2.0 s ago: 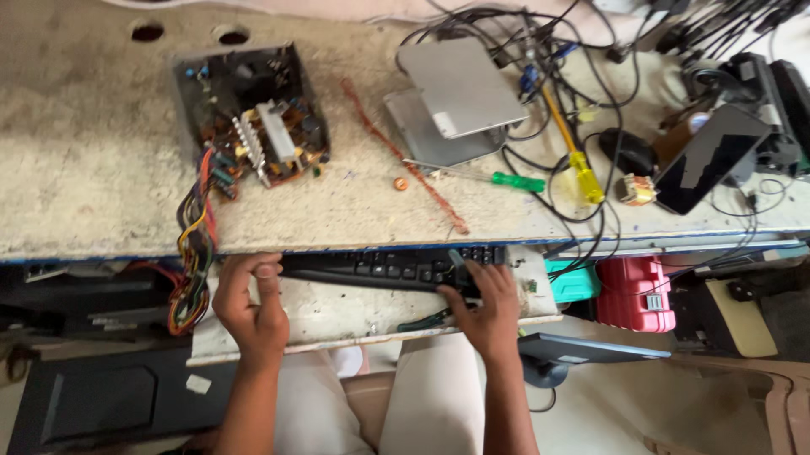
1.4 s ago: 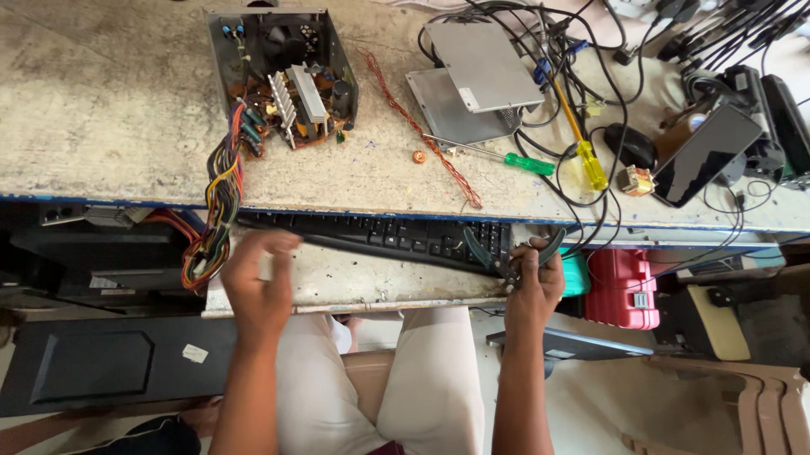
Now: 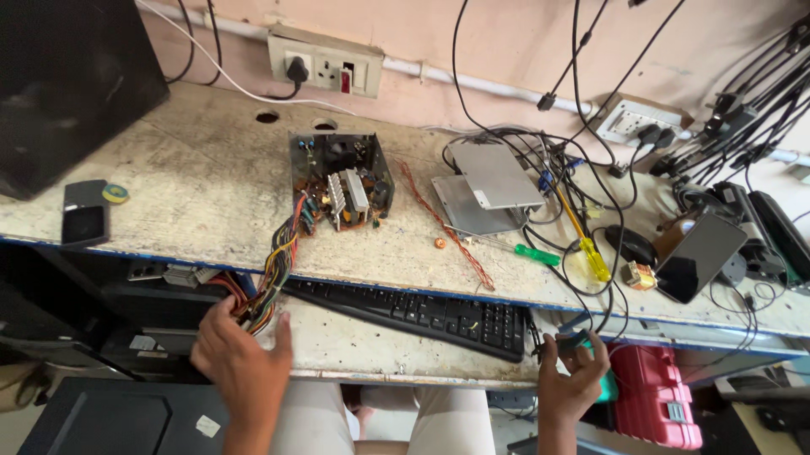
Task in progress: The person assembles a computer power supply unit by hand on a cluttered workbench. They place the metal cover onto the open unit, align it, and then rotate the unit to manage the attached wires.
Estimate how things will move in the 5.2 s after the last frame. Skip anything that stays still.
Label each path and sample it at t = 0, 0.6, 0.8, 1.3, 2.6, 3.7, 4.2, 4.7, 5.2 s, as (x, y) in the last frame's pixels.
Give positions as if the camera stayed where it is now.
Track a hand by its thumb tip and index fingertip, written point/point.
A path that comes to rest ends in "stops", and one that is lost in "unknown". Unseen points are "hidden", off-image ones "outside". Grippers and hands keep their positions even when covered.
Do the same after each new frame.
power supply unit with attached wires: (339, 179) (341, 182) (361, 194) (383, 198) (379, 203) (361, 224) (362, 215) (354, 207) (369, 210)
dark-handled pliers: (564, 343) (570, 327) (570, 327) hidden hidden hidden hidden hidden hidden
left hand: (284, 319)/(234, 303) (277, 291)/(262, 283) (375, 293)/(357, 269) (477, 359)/(461, 311) (349, 245)/(335, 223) (295, 216)/(323, 185) (307, 178)/(325, 179) (296, 185)/(326, 183) (315, 186)/(333, 188)
right hand: (546, 343)/(589, 339) (505, 356)/(519, 341) (472, 375)/(507, 342) (447, 355)/(439, 338) (436, 274)/(433, 242) (389, 262)/(402, 210) (402, 222)/(411, 201) (394, 224)/(406, 189) (402, 213)/(400, 198)

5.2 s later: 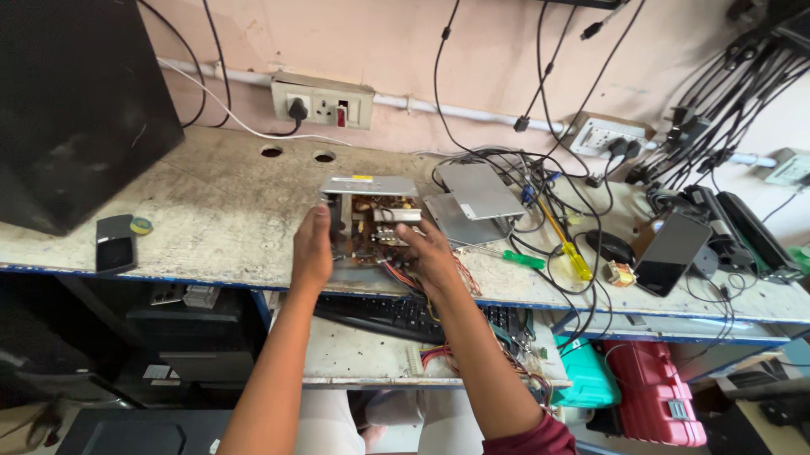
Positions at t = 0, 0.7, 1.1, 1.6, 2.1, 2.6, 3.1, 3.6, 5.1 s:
left hand: (322, 210)/(337, 214) (301, 208)/(339, 222) (309, 207)/(339, 213) (320, 214)/(344, 224) (385, 238)/(377, 204) (393, 221)/(380, 196) (320, 224)/(342, 224) (312, 219)/(325, 196) (318, 215)/(330, 204)
right hand: (399, 231)/(396, 220) (393, 243)/(411, 216) (389, 254)/(405, 223) (398, 260)/(412, 238) (377, 278)/(410, 250) (377, 272)/(412, 244) (379, 264)/(407, 237) (388, 242)/(400, 220) (411, 338)/(437, 289)

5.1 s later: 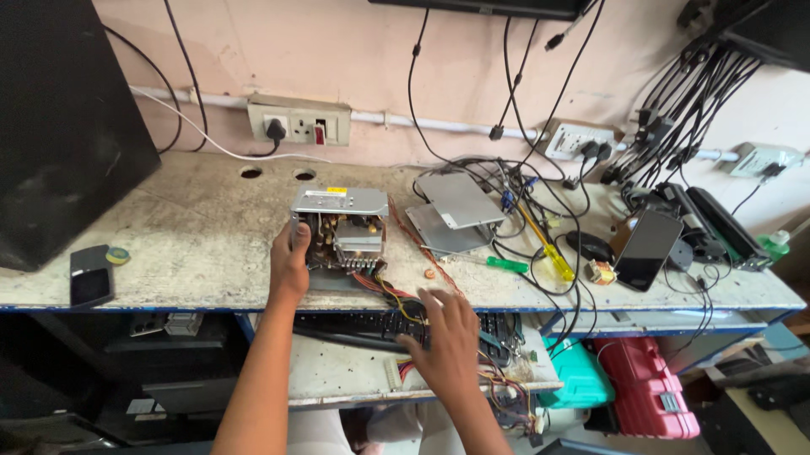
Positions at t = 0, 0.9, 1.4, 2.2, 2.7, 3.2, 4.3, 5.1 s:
power supply unit with attached wires: (340, 236) (341, 231) (344, 233) (345, 230) (345, 235) (344, 235) (358, 225) (358, 238)
left hand: (303, 225)/(315, 214) (309, 222)/(318, 220) (310, 223)/(319, 224) (309, 223)/(319, 219) (307, 220)/(318, 212) (307, 222)/(318, 211) (313, 223)/(320, 216) (317, 236)/(325, 226)
right hand: (402, 342)/(425, 292) (330, 392)/(354, 361) (361, 331)/(396, 279) (384, 285)/(394, 250) (377, 278)/(381, 272) (369, 252)/(390, 203) (363, 251)/(374, 216) (368, 254)/(386, 223)

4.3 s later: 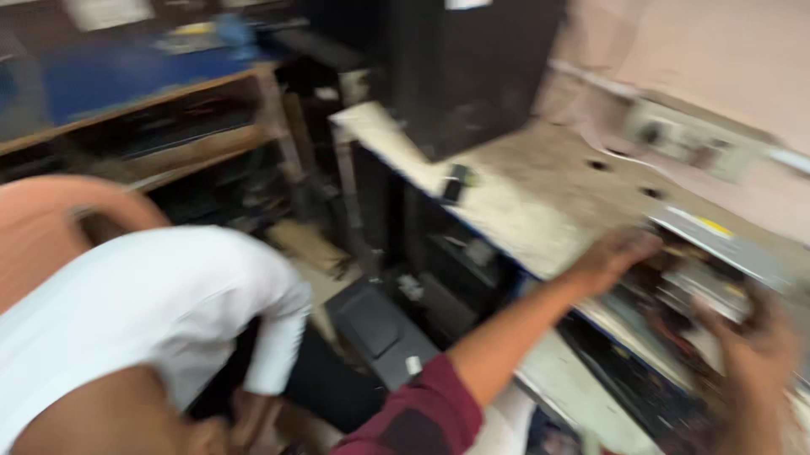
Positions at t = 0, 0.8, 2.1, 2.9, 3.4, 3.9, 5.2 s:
power supply unit with attached wires: (702, 276) (688, 288) (695, 282) (693, 281) (691, 278) (685, 274) (684, 281)
left hand: (648, 243)/(654, 240) (638, 258)/(650, 253) (666, 249)/(675, 243) (664, 249)/(677, 240) (662, 248)/(674, 237) stops
right hand: (693, 307)/(734, 280) (691, 313)/(744, 296) (786, 315)/(773, 293) (699, 311)/(764, 288) (698, 304)/(781, 285) outside outside

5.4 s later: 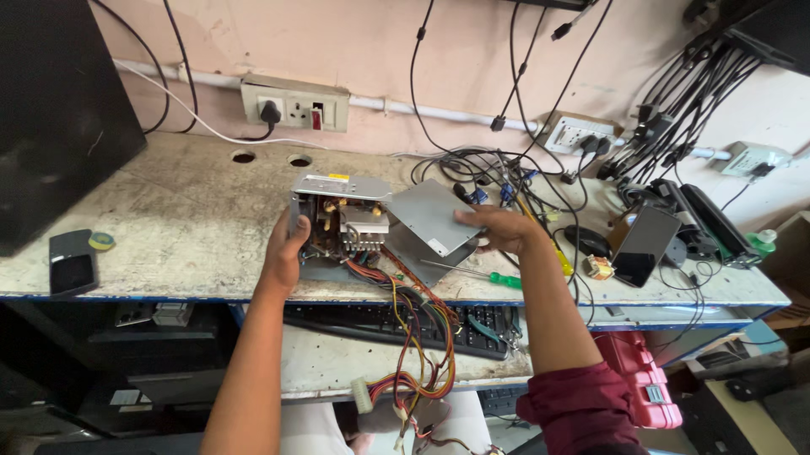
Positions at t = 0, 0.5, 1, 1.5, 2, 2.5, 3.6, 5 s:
grey metal cover: (433, 227) (462, 194) (496, 205) (479, 205) stops
twisted orange wire: (408, 272) (408, 272) (408, 272) (408, 272) (417, 276) (428, 257) (435, 234) (577, 244)
right hand: (458, 215)/(455, 214) (495, 184)/(485, 191) (492, 235)/(526, 211) (437, 306)/(426, 285) (432, 296)/(425, 284) (437, 275)/(432, 267) (449, 263)/(447, 250) (505, 250)/(549, 214)

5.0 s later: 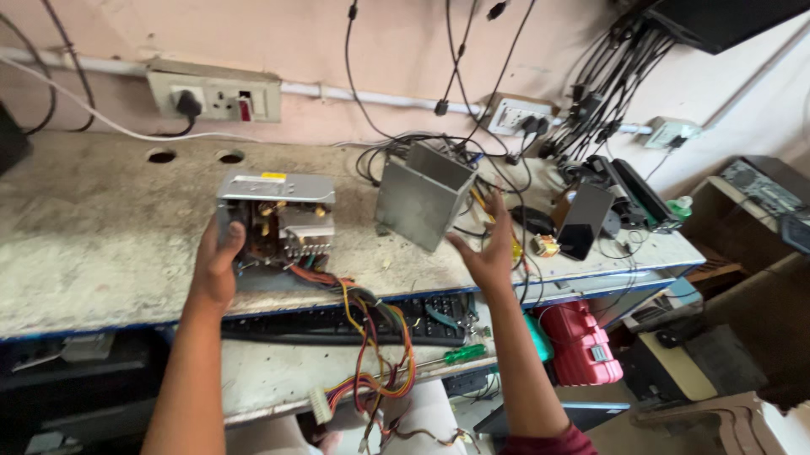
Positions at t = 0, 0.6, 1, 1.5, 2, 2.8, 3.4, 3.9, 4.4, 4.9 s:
power supply unit with attached wires: (276, 227) (278, 225) (276, 223) (286, 209) (277, 203) (283, 209) (279, 210) (283, 215) (294, 222) (294, 221)
grey metal cover: (424, 195) (434, 192) (362, 251) (371, 221) (365, 208) (371, 213) (367, 211) (350, 220) (314, 225) (310, 223)
left hand: (235, 224)/(249, 200) (234, 217)/(249, 195) (235, 214)/(251, 203) (238, 182)/(242, 190) (234, 175)/(240, 182) (237, 183)/(239, 188) (228, 185)/(233, 191) (236, 190)/(239, 192) (245, 195)/(263, 203) (250, 215)/(247, 188)
right hand: (454, 236)/(494, 196) (447, 226)/(459, 205) (368, 293)/(408, 241) (389, 235)/(404, 209) (403, 213)/(411, 192) (404, 216)/(415, 194) (403, 215)/(408, 191) (383, 226)/(398, 185) (347, 231)/(367, 186) (344, 228)/(364, 183)

